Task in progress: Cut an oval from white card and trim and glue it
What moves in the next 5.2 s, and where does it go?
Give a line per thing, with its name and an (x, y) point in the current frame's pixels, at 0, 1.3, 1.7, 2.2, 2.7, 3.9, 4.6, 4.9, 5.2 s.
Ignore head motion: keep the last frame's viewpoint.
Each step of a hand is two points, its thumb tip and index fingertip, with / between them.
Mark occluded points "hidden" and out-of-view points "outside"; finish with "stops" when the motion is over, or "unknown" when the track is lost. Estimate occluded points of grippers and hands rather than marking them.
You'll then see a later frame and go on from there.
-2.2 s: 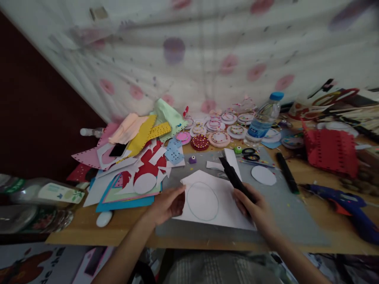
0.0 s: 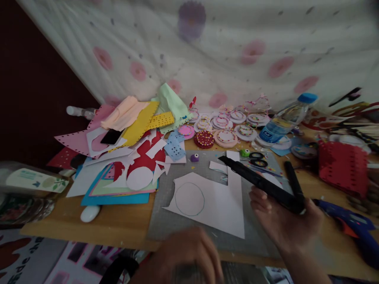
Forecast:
white card with drawn oval: (211, 202) (214, 202) (215, 202) (216, 202) (216, 202) (223, 203) (225, 204) (223, 201) (222, 202)
black utility knife: (262, 184) (242, 201) (242, 204) (244, 207) (248, 214) (277, 225) (269, 221) (258, 229) (256, 232)
left hand: outside/(236, 275) (203, 213)/(194, 188) (204, 212)/(195, 187) (219, 230)/(194, 188) (220, 229)/(194, 187) (216, 228)/(194, 186) (208, 226)/(197, 188) (204, 222)/(195, 187) (206, 225)/(195, 188)
right hand: (308, 194)/(260, 184) (223, 198)/(218, 189) (223, 200)/(215, 193) (225, 203)/(214, 196) (228, 207)/(218, 200) (255, 213)/(255, 209) (244, 206)/(240, 195) (228, 210)/(228, 200) (229, 213)/(226, 203)

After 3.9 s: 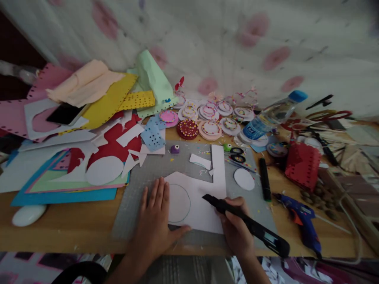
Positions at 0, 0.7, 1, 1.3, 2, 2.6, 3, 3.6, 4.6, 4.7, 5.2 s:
white card with drawn oval: (198, 204) (199, 205) (198, 202) (197, 202) (197, 200) (196, 204) (196, 205) (191, 201) (191, 198) stops
black utility knife: (246, 223) (239, 220) (228, 230) (226, 232) (218, 243) (259, 233) (245, 221) (221, 207) (218, 202) (217, 202) (216, 199)
left hand: (189, 225)/(169, 183) (180, 224)/(172, 185) (176, 220)/(171, 184) (178, 223)/(171, 185) (179, 225)/(168, 184) (177, 226)/(170, 185) (171, 208)/(171, 186) (172, 210)/(171, 185) (175, 213)/(172, 185) (175, 212)/(172, 185) (176, 215)/(171, 185)
right hand: (227, 211)/(227, 207) (218, 205)/(216, 193) (203, 209)/(203, 199) (202, 212)/(201, 203) (202, 221)/(199, 215) (229, 212)/(228, 204) (217, 214)/(215, 211) (198, 218)/(201, 211) (196, 212)/(198, 207) stops

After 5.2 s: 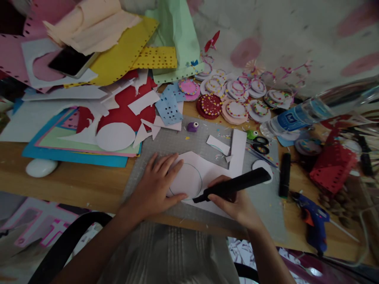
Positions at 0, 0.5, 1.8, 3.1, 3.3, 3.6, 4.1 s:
white card with drawn oval: (209, 179) (209, 178) (213, 187) (223, 181) stops
black utility knife: (233, 185) (234, 184) (270, 182) (226, 234) (224, 236) (225, 236) (235, 239)
left hand: (185, 193)/(184, 163) (185, 193)/(184, 163) (181, 206)/(186, 168) (182, 193)/(191, 165) stops
right hand: (207, 194)/(210, 190) (208, 192)/(211, 188) (245, 177)/(251, 186) (200, 207)/(199, 202) (200, 208)/(198, 205) (202, 210)/(199, 207) (210, 212)/(204, 218)

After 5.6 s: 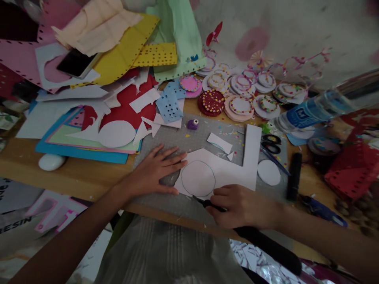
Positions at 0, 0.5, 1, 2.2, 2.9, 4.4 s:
white card with drawn oval: (223, 176) (223, 172) (222, 176) (218, 179) (226, 182) (237, 187)
black utility knife: (246, 232) (258, 229) (267, 232) (232, 241) (220, 239) (239, 262)
left hand: (178, 193)/(188, 164) (178, 192)/(189, 163) (179, 192)/(188, 159) (178, 191)/(186, 160) (182, 199)/(191, 167) (194, 210)/(195, 176)
right hand: (211, 210)/(213, 216) (219, 210)/(221, 220) (227, 207)/(228, 195) (206, 214)/(196, 212) (198, 207)/(193, 200) (214, 220)/(218, 212)

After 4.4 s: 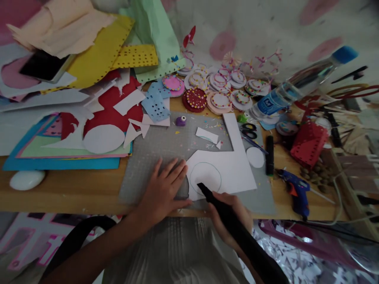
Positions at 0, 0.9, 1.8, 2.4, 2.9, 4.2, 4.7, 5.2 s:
white card with drawn oval: (227, 171) (227, 171) (227, 171) (227, 171) (226, 170) hidden (187, 161) (187, 162)
black utility knife: (238, 232) (232, 226) (241, 230) (251, 226) (282, 191) outside (358, 221) (278, 203)
right hand: (212, 204)/(215, 196) (207, 204)/(200, 198) (214, 208)/(206, 206) (220, 207)/(219, 213) (243, 184)/(243, 177) outside (341, 205)/(344, 191) (242, 179)/(247, 170)

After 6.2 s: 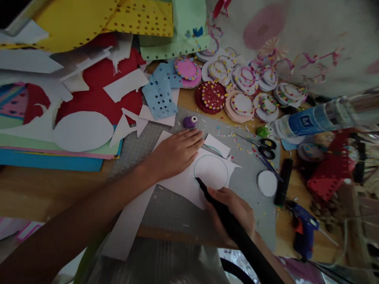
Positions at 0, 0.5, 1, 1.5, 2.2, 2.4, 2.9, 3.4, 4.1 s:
white card with drawn oval: (182, 178) (182, 180) (183, 178) (181, 178) (171, 195) stops
black utility knife: (237, 233) (248, 242) (259, 243) (313, 250) (237, 272) (234, 279) (246, 276) (264, 271) (273, 244)
left hand: (199, 152)/(206, 140) (199, 153)/(206, 141) (200, 153)/(207, 140) (199, 155)/(207, 143) (200, 172)/(208, 148) (200, 171)/(207, 147) unknown
right hand: (210, 204)/(206, 193) (218, 209)/(210, 203) (222, 209)/(218, 210) (257, 221)/(248, 212) (204, 239)/(196, 232) (203, 241)/(191, 235) (209, 241)/(199, 239) (218, 247)/(213, 249) (230, 234)/(222, 239)

